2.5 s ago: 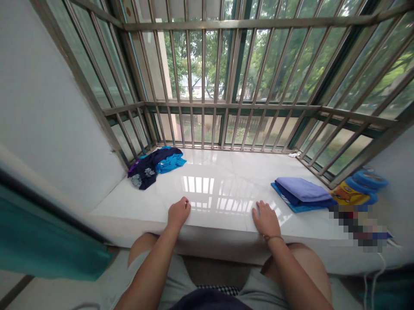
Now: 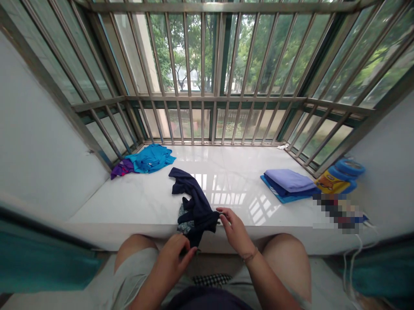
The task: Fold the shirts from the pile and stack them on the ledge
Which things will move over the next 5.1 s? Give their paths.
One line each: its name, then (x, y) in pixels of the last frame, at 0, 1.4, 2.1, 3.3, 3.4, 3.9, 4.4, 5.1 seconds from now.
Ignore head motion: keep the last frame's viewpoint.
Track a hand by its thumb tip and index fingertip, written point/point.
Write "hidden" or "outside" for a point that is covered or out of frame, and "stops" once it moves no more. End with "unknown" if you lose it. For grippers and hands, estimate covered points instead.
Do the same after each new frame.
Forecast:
navy T-shirt with patterned shoulders: (196, 209) (174, 252) (223, 244) (219, 223) (212, 211) (214, 198) (211, 198) (204, 211)
left hand: (193, 246)/(189, 250) (179, 216)/(179, 214) (199, 283)/(202, 241) (146, 180)/(144, 178) (153, 156)/(151, 154) (199, 177)/(197, 169) (196, 208)/(194, 196) (201, 191)/(199, 184)
right hand: (221, 214)/(218, 215) (192, 276)/(192, 235) (246, 209)/(242, 210) unknown

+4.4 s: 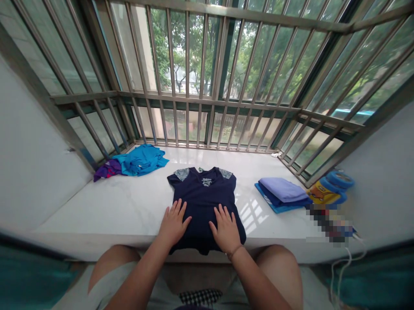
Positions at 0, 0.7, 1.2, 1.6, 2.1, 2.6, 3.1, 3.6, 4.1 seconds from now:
navy T-shirt with patterned shoulders: (204, 207) (196, 221) (193, 222) (195, 220) (195, 220) (195, 220) (197, 223) (195, 224) (193, 228)
left hand: (188, 216)/(185, 203) (194, 198)/(192, 190) (189, 195)/(188, 193) (188, 194)/(187, 193) (184, 191)/(185, 193) (181, 191)/(182, 191) (181, 202)/(180, 194) (166, 192)/(163, 195) (175, 196)/(176, 200)
right hand: (211, 222)/(214, 208) (224, 191)/(227, 194) (204, 205)/(206, 201) (216, 187)/(218, 185) (215, 189)/(218, 182) (218, 194)/(220, 184) (229, 199)/(231, 195) (226, 193)/(228, 193) (210, 199)/(211, 203)

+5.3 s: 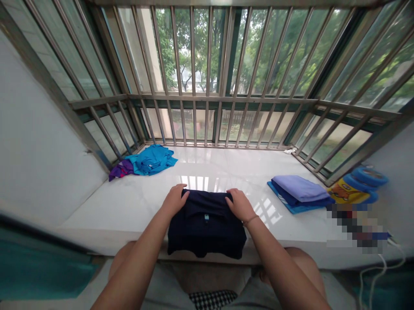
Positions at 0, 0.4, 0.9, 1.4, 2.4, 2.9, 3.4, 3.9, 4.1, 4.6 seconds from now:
navy T-shirt with patterned shoulders: (206, 224) (208, 214) (211, 222) (211, 216) (211, 219) (217, 225) (214, 216) stops
left hand: (186, 193)/(188, 189) (190, 182)/(192, 180) (181, 239)/(192, 229) (193, 217)/(198, 208) (175, 231)/(169, 229) (175, 229)/(174, 223) (189, 229)/(195, 218) (189, 214)/(187, 216) (187, 221)/(183, 217) (181, 214)/(176, 217)
right hand: (228, 199)/(226, 194) (227, 184)/(225, 180) (241, 233)/(236, 228) (229, 218)/(224, 206) (245, 241)/(247, 249) (263, 233)/(260, 234) (240, 218)/(242, 218) (250, 211)/(252, 216) (252, 212)/(253, 216) (256, 212)/(254, 210)

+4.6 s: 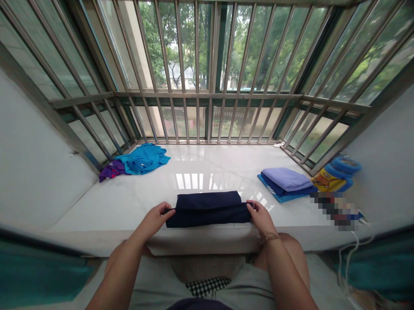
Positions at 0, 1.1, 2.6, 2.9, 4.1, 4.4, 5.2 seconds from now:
navy T-shirt with patterned shoulders: (208, 210) (212, 209) hidden (279, 175) (285, 177) stops
bright blue T-shirt with logos: (146, 160) (146, 160) (146, 160) (146, 160) (145, 161) (194, 195) (197, 226)
left hand: (175, 210)/(171, 213) (174, 205)/(172, 208) (173, 206)/(172, 212) (174, 207)/(173, 211) (170, 177)/(169, 177) (218, 238)/(219, 240) (154, 211)/(151, 208)
right hand: (247, 203)/(245, 202) (224, 199)/(224, 194) unknown

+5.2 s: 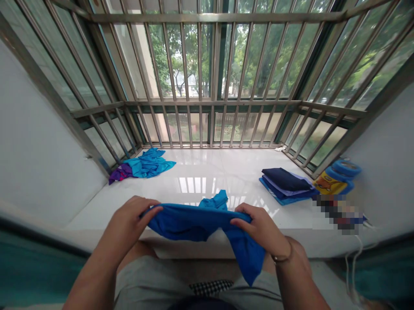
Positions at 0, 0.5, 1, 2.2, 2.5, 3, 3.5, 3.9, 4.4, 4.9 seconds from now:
bright blue T-shirt with logos: (201, 222) (214, 227) (208, 228) (211, 213) (207, 214) stops
left hand: (161, 209)/(158, 208) (151, 234)/(150, 231) (92, 202)/(98, 195) (200, 211)/(194, 196) (180, 202)/(171, 195) (166, 195)/(155, 193) (154, 197)/(152, 199) (178, 189)/(177, 184) (164, 220)/(163, 211) (157, 217)/(160, 213)
right hand: (232, 216)/(235, 218) (278, 187)/(275, 187) (286, 215)/(279, 212) (221, 211)/(224, 200) (224, 202)/(228, 192) (220, 196)/(224, 186) stops

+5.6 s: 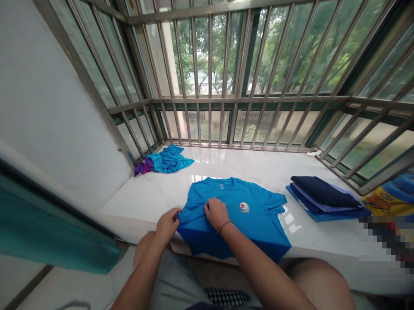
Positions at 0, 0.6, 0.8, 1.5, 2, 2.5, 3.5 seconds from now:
bright blue T-shirt with logos: (233, 217) (234, 217) (235, 216) (229, 217) (229, 217) (225, 217) (212, 209)
left hand: (178, 218)/(184, 212) (177, 219)/(184, 218) (189, 204)/(193, 202) (205, 196)/(200, 186) (204, 195)/(201, 185) (204, 194)/(200, 185) (250, 189)/(254, 185)
right hand: (205, 204)/(208, 206) (210, 200)/(212, 198) (211, 200)/(212, 198) (266, 198)/(273, 193) (268, 192)/(270, 193) (259, 223)/(256, 209) (263, 230)/(262, 222)

